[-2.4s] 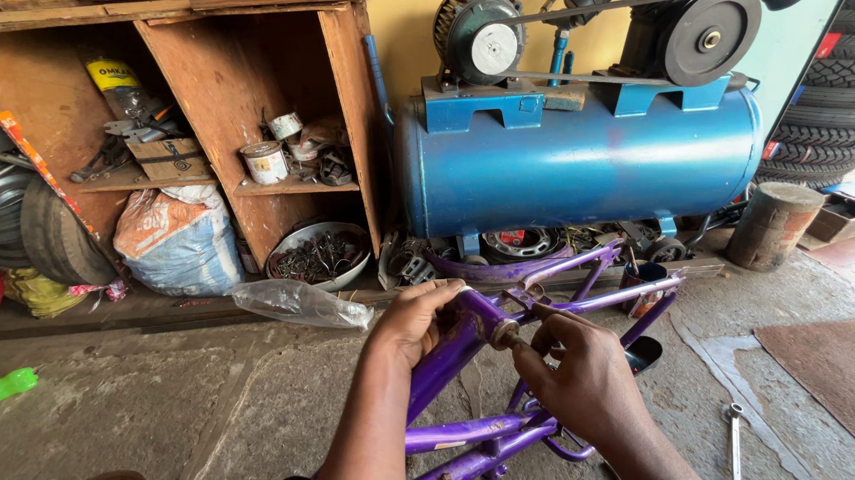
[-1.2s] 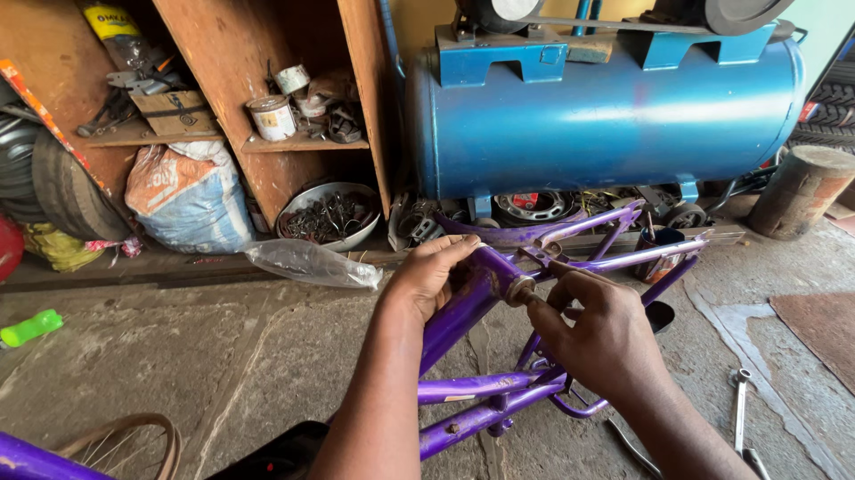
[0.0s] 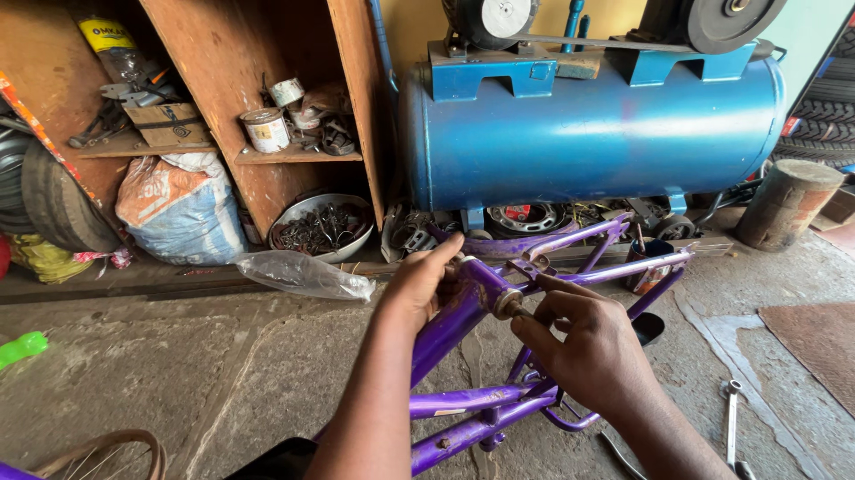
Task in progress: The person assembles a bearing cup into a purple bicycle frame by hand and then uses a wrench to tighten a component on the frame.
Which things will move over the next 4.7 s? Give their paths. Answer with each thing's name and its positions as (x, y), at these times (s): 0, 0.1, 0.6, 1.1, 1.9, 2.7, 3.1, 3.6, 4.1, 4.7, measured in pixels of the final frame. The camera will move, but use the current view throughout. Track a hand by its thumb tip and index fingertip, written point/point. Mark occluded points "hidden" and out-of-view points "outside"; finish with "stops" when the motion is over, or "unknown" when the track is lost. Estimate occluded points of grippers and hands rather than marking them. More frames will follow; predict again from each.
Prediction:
steel bottom bracket spindle: (517, 312) (517, 312) (516, 312) (523, 317) (523, 317) (530, 327) stops
left hand: (462, 245)/(463, 275) (468, 243)/(463, 276) (466, 247)/(465, 264) (467, 250)/(469, 268) (467, 247)/(473, 260) (452, 271)/(479, 265) (463, 264)/(479, 265) (469, 255)/(478, 265) (468, 258)/(483, 260) (478, 263)/(481, 258)
right hand: (515, 324)/(537, 328) (513, 323)/(537, 328) (514, 313)/(539, 329) (562, 297)/(561, 265) (553, 303)/(559, 259) (527, 330)/(559, 231) (524, 322)/(562, 225) (531, 328)/(560, 224) stops

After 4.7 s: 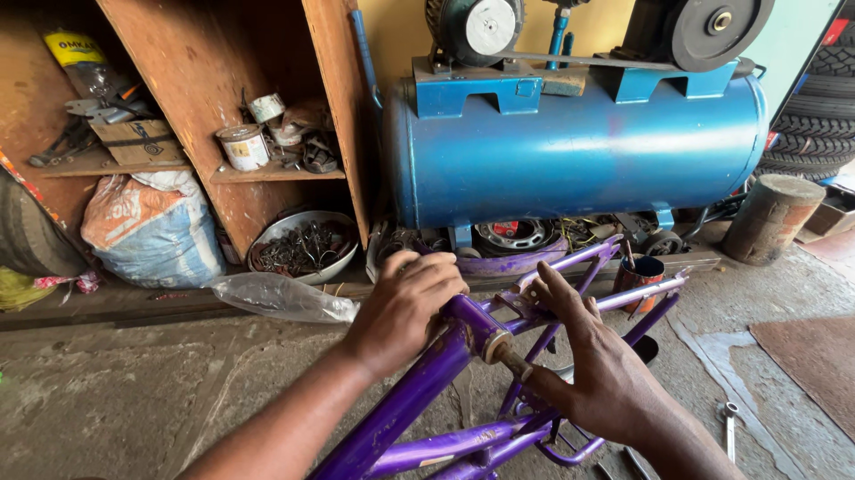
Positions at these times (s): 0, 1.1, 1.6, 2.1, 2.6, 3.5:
left hand: (462, 297)/(464, 291) (447, 304)/(477, 296) (456, 303)/(477, 290) (448, 291)/(468, 279) (461, 284)/(445, 322) (601, 263)/(570, 249)
right hand: (523, 372)/(543, 253) (529, 376)/(543, 254) (536, 371)/(543, 255) (529, 374)/(540, 258) (528, 376)/(539, 258) (641, 280)/(628, 247)

